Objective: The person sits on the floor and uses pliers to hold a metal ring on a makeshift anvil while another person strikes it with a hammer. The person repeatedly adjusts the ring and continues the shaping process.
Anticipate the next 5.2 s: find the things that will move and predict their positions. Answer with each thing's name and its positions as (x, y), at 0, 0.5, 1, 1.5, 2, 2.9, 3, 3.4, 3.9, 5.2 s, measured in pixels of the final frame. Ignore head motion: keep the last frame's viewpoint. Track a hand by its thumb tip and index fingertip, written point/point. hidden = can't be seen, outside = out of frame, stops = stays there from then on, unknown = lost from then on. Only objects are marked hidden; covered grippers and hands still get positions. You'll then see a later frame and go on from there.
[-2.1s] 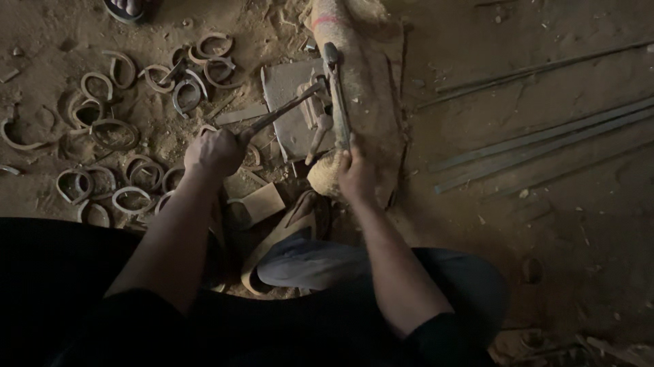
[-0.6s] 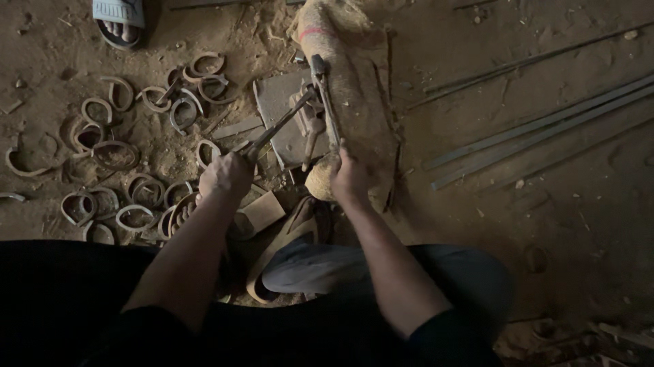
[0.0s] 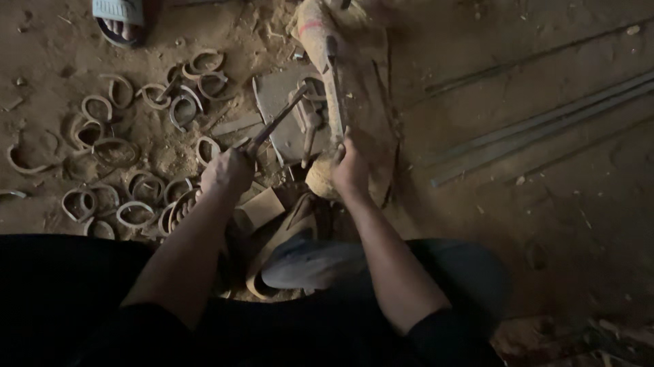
long-handled metal punch: (336, 100) (329, 107) (326, 105) (325, 108) (329, 104) (330, 111) (330, 109) (330, 110) (334, 106) (332, 101)

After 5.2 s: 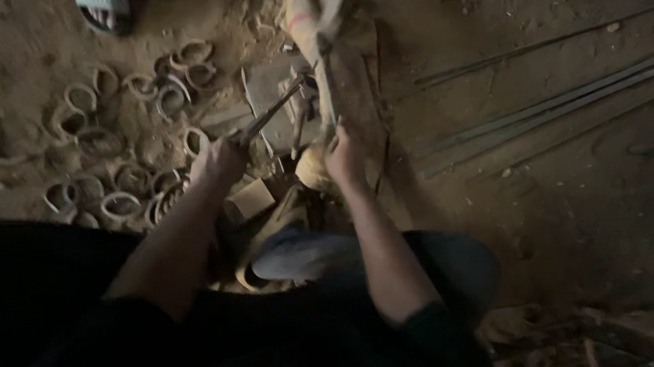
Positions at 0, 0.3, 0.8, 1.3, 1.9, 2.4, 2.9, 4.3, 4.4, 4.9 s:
long metal pliers: (266, 116) (269, 118) (280, 131) (286, 137) (287, 137) (275, 130) (264, 122) (264, 134) (262, 134) (263, 142)
curved metal ring: (309, 81) (311, 84) (313, 88) (310, 92) (313, 93) (310, 90) (314, 68) (336, 89) (337, 92) (333, 105)
long-handled metal punch: (330, 94) (336, 94) (334, 106) (333, 107) (336, 108) (341, 100) (342, 114) (326, 129) stops
left hand: (251, 144)/(240, 150) (251, 141)/(237, 160) (266, 163)/(259, 178) (276, 183)/(270, 186) (279, 172)/(270, 180) (267, 165)/(254, 177) (251, 164)/(242, 169) (233, 176)/(235, 149) (228, 178)/(230, 156) (227, 179)/(219, 176)
right hand: (340, 149)/(341, 130) (343, 142)/(347, 117) (341, 153)/(343, 130) (336, 159)/(345, 131) (344, 145)/(347, 123) (345, 148)/(349, 130) (349, 107)/(354, 99) (357, 83)/(353, 85) (357, 85)/(350, 90) (349, 94)/(341, 107)

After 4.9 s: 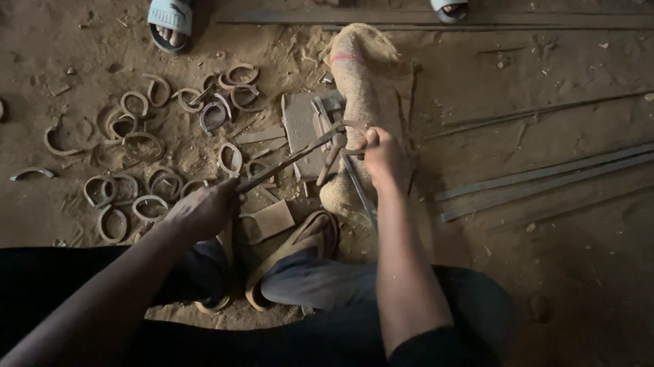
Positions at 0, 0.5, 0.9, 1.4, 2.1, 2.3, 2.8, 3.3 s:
long metal pliers: (283, 164) (259, 147) (240, 126) (292, 145) (285, 143) (293, 138) stops
curved metal ring: (353, 138) (324, 110) (301, 90) (347, 128) (332, 118) (342, 105) stops
long-handled metal punch: (344, 159) (336, 148) (350, 137) (408, 136) (352, 138) (354, 141) stops
rolled burlap sack: (360, 116) (360, 116) (360, 116) (374, 119) (355, 120) stops
left hand: (244, 196)/(237, 192) (228, 172)/(215, 201) (211, 153)/(196, 171) (273, 153)/(252, 168) stops
right hand: (369, 129)/(360, 140) (341, 161)/(370, 159) (361, 180)/(370, 170) (391, 164)/(393, 164) (354, 195)/(363, 190) (358, 195)/(366, 182) (359, 191)/(366, 173) (359, 192)/(364, 179)

